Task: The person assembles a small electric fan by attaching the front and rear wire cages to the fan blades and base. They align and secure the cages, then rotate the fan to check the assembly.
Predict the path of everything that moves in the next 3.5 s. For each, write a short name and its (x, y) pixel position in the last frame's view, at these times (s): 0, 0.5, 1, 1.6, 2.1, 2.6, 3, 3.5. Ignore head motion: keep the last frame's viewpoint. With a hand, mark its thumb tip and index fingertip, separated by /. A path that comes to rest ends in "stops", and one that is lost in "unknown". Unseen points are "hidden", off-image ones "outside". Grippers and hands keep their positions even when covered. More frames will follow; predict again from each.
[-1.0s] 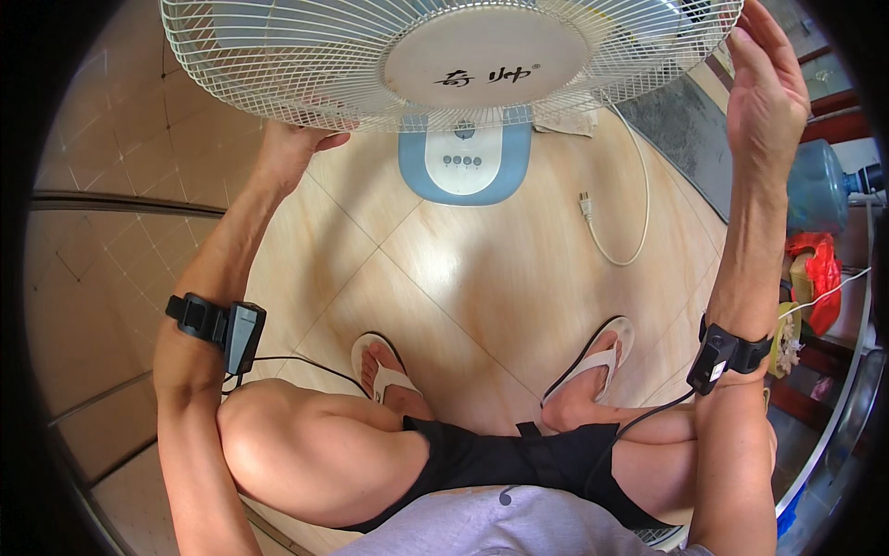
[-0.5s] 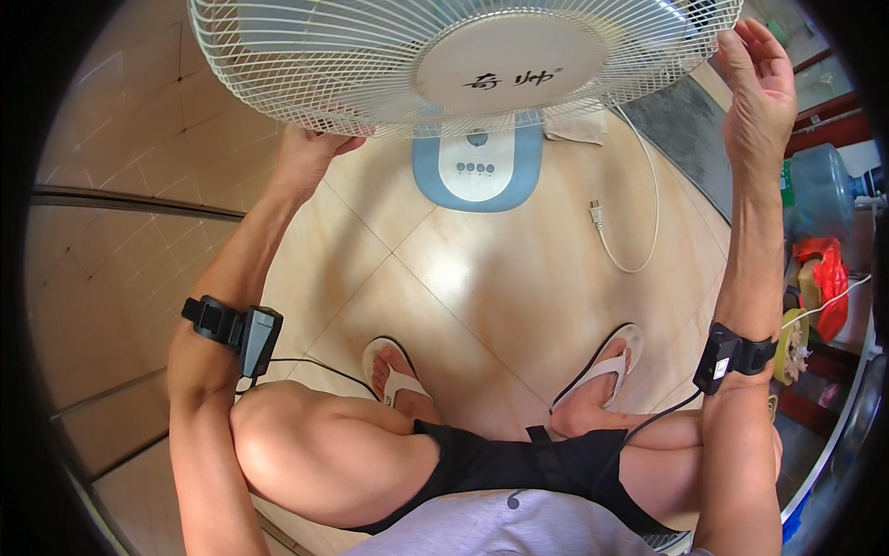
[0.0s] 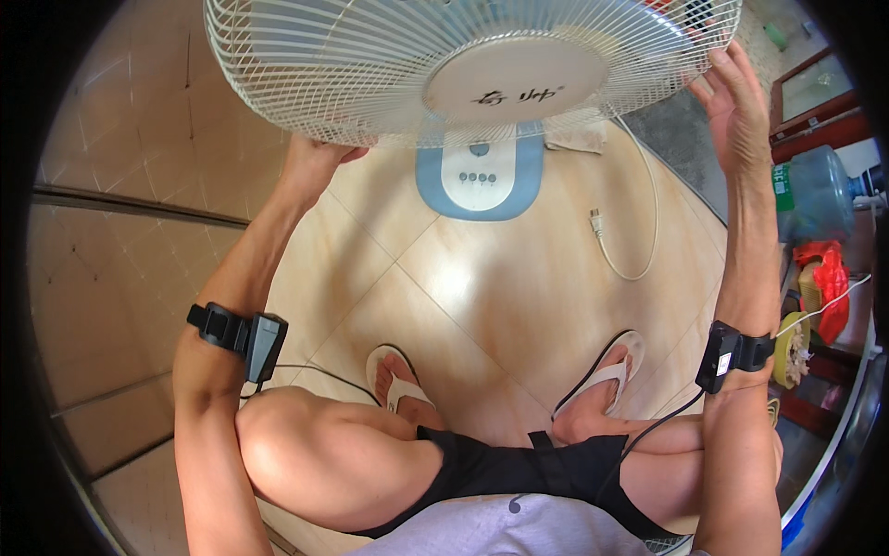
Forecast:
electric fan with white wire cage: (479, 58) (478, 14) (478, 21) outside outside outside outside (449, 19)
left hand: (365, 132)/(361, 115) (360, 131)/(361, 119) (353, 133)/(360, 123) (216, 19)/(241, 0) outside (309, 18)/outside (302, 15)/outside (251, 45)/outside
right hand: (720, 53)/(702, 25) (698, 49)/(696, 21) (706, 47)/(699, 21) (700, 51)/(695, 25) (696, 50)/(691, 25) (690, 36)/(689, 13) (708, 36)/(689, 7) (686, 102)/(683, 97)

